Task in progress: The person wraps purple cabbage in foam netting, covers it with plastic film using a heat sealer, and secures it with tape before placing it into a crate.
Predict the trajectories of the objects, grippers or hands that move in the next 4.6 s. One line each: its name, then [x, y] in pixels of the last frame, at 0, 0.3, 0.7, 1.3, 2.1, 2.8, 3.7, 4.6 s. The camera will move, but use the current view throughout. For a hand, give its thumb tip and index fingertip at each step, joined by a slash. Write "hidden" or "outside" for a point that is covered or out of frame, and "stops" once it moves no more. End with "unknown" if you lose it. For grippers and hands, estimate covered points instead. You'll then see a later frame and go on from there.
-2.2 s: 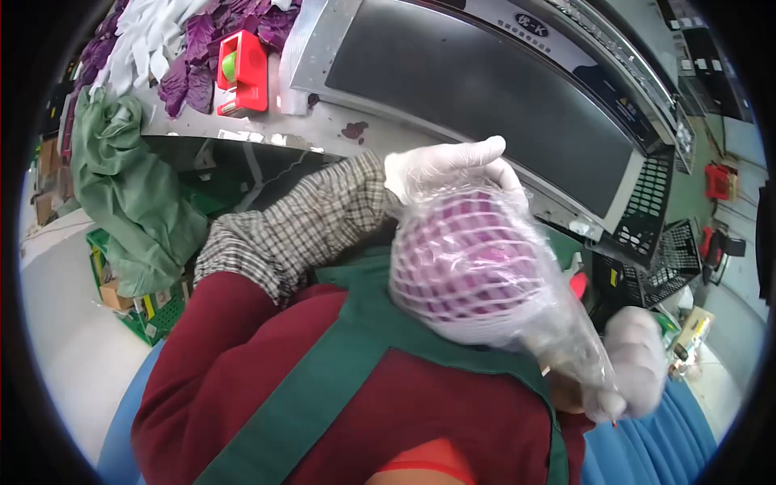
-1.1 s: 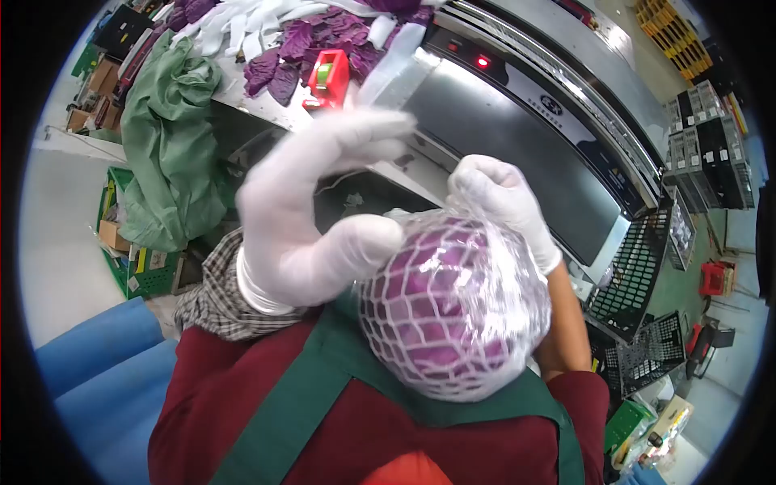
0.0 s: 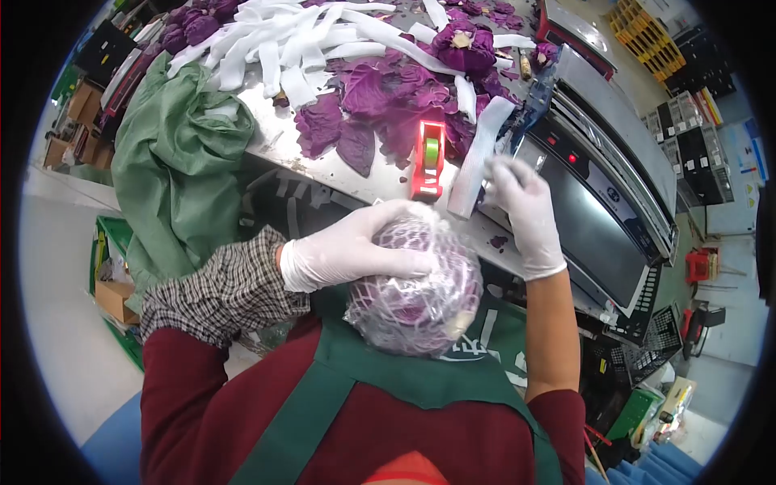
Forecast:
purple cabbage in foam net and film: [415, 281] [405, 269] [409, 258] [411, 241] [406, 247] [399, 250] [398, 258] [400, 263]
left hand: [432, 267]/[441, 227] [402, 226]/[418, 224] [417, 224]/[425, 220] [421, 199]/[430, 207] [422, 204]/[433, 213] [412, 220]/[419, 217] [419, 235]/[427, 233] [415, 239]/[419, 231]
right hand: [496, 167]/[486, 166] [457, 184]/[455, 188] [429, 167]/[425, 173] [440, 181]/[434, 186] [420, 242]/[442, 241] [441, 181]/[435, 188] [435, 180]/[438, 181] [421, 216]/[423, 221]

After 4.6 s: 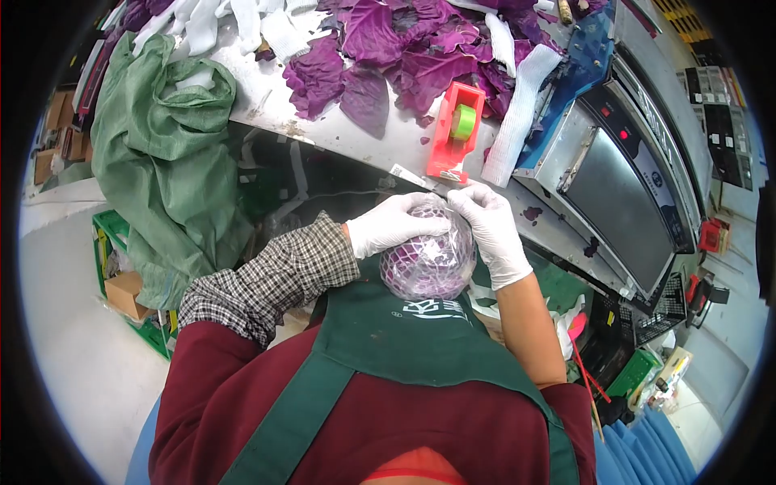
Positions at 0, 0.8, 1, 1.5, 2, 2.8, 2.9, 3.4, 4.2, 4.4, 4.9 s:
purple cabbage in foam net and film: [427, 251] [420, 253] [447, 280] [549, 371] [605, 366] [644, 288] [639, 285] [637, 280] [636, 275] [635, 277] [626, 283]
purple cabbage in foam net and film: hidden hidden hidden hidden [628, 251] [628, 251] [628, 251] [633, 253] [633, 249] [630, 243] [645, 248]
left hand: [446, 226]/[448, 209] [434, 223]/[443, 209] [460, 261]/[471, 234] [556, 371]/[572, 349] [615, 374]/[619, 343] [621, 283]/[624, 270] [616, 282]/[621, 268] [647, 256]/[644, 250] [638, 258]/[640, 242] [634, 266]/[640, 255] [655, 266]/[655, 254]
right hand: [452, 196]/[454, 199] [443, 197]/[445, 202] [474, 231]/[474, 233] [580, 355]/[567, 329] [620, 376]/[612, 353] [652, 286]/[653, 281] [645, 281]/[648, 278] [639, 286]/[645, 273] [629, 291]/[636, 274] [628, 287]/[632, 274] [628, 280]/[633, 272]

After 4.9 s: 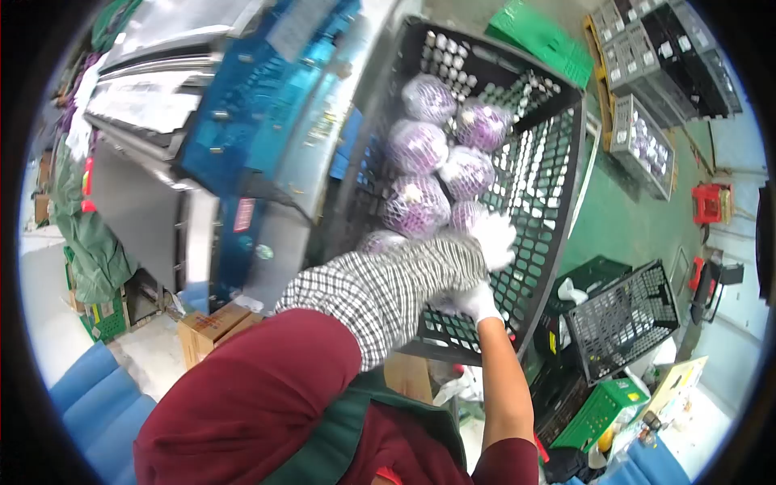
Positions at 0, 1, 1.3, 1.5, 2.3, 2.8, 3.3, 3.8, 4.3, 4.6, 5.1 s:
left hand: [511, 254]/[510, 230] [60, 284]/[62, 273] [50, 230]/[54, 222] [54, 182]/[56, 176] unknown
right hand: [446, 290]/[477, 274] [48, 292]/[52, 284] [41, 248]/[44, 245] [35, 208]/[40, 205] unknown

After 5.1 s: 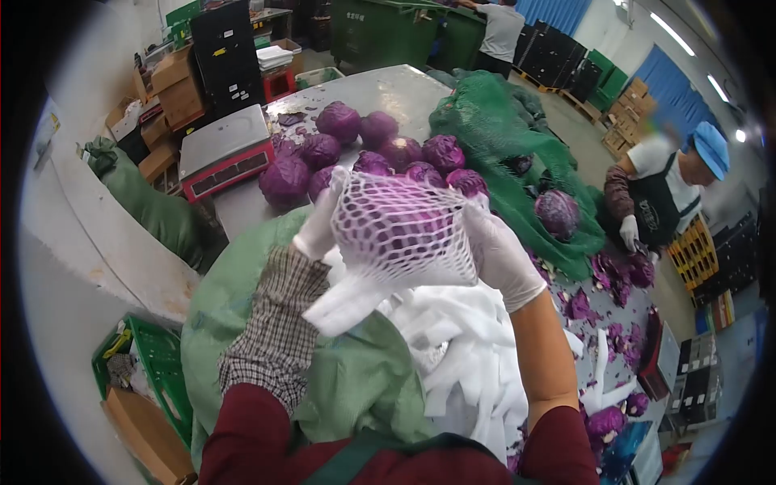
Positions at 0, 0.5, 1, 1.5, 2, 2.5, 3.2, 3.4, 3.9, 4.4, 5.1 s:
purple cabbage: [398, 224] [518, 450] outside outside outside hidden [665, 481] hidden hidden [664, 471] outside
white foam net sleeve: [394, 236] outside outside outside outside hidden [665, 482] hidden hidden [664, 471] outside
clear plastic film sheet: hidden hidden hidden hidden hidden hidden outside outside outside [660, 474] outside
left hand: [338, 180]/[369, 198] [507, 411]/[533, 380] outside/[577, 482] outside outside unknown
right hand: [469, 205]/[440, 214] [606, 445]/[569, 435] outside outside outside unknown

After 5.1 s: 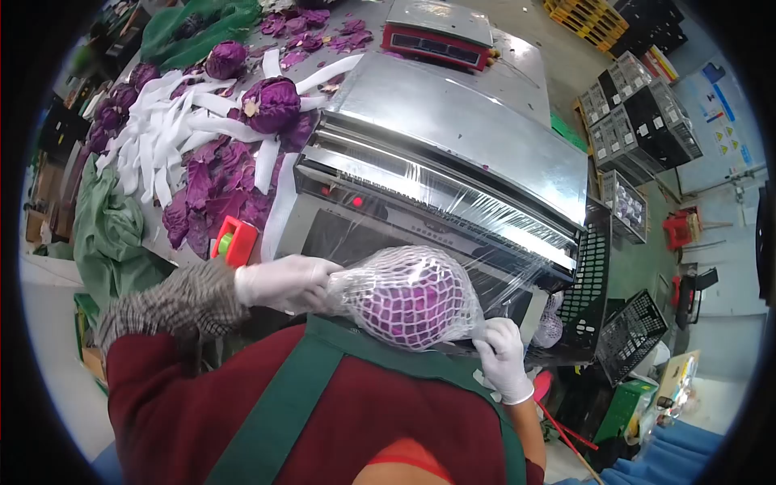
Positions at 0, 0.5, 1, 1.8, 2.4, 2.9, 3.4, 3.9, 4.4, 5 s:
purple cabbage: [410, 297] [373, 350] [372, 339] [213, 435] [206, 438] [212, 371] [187, 330] [191, 311] [204, 307] [199, 308]
white foam net sleeve: [407, 297] [373, 350] [372, 339] [213, 437] [206, 438] [212, 371] [187, 330] [191, 311] [204, 307] [199, 308]
clear plastic film sheet: [424, 273] [387, 337] [381, 338] [257, 434] [233, 431] [234, 364] [205, 328] [206, 314] [217, 310] [212, 310]
left hand: [329, 272]/[351, 285] [260, 263]/[267, 279] [309, 314]/[314, 307] [181, 423]/[254, 427] [174, 442]/[183, 416] [178, 365]/[197, 330] [173, 326]/[186, 295] [188, 293]/[203, 291] [202, 284]/[215, 288] [200, 284]/[216, 288]
right hand: [476, 342]/[476, 334] [518, 371]/[496, 381] [483, 365]/[470, 379] [238, 447]/[257, 439] [189, 393]/[186, 383] [183, 327]/[201, 333] [179, 276]/[184, 275] [215, 267]/[223, 276] [201, 277]/[206, 277] [196, 295]/[213, 285]

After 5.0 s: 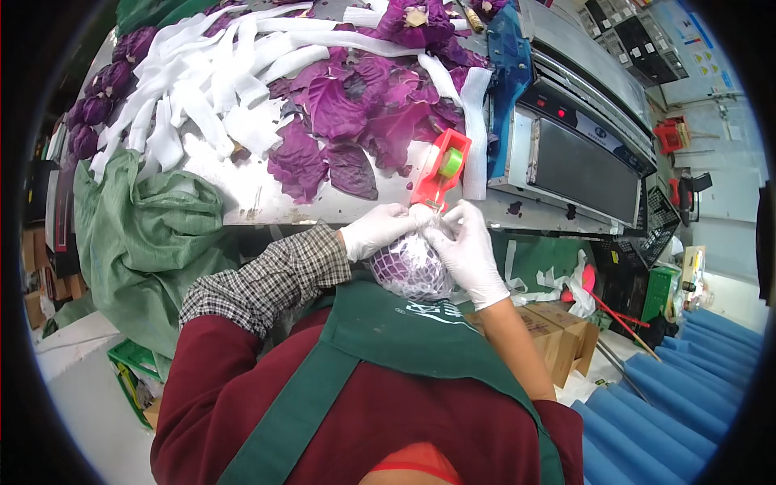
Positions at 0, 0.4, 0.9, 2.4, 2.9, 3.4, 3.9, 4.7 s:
purple cabbage: [412, 256] [408, 255] [400, 264] [452, 306] [567, 321] [626, 303] [644, 268] [629, 152]
white foam net sleeve: [412, 256] [408, 255] [400, 264] [452, 306] [567, 321] [626, 303] [644, 268] [629, 152]
clear plastic film sheet: [412, 256] [408, 255] [400, 264] [452, 306] [567, 321] [626, 303] [644, 268] [629, 152]
left hand: [427, 218]/[429, 221] [426, 230]/[421, 220] [420, 248]/[413, 230] [448, 320]/[469, 266] [570, 335]/[591, 298] [623, 314]/[647, 284] [702, 209]/[702, 192] [603, 155]/[602, 141]
right hand: [429, 234]/[447, 213] [447, 223]/[449, 202] [433, 216]/[433, 201] [468, 283]/[462, 262] [587, 290]/[568, 279] [638, 315]/[613, 283] [654, 279]/[645, 259] [641, 158]/[628, 151]

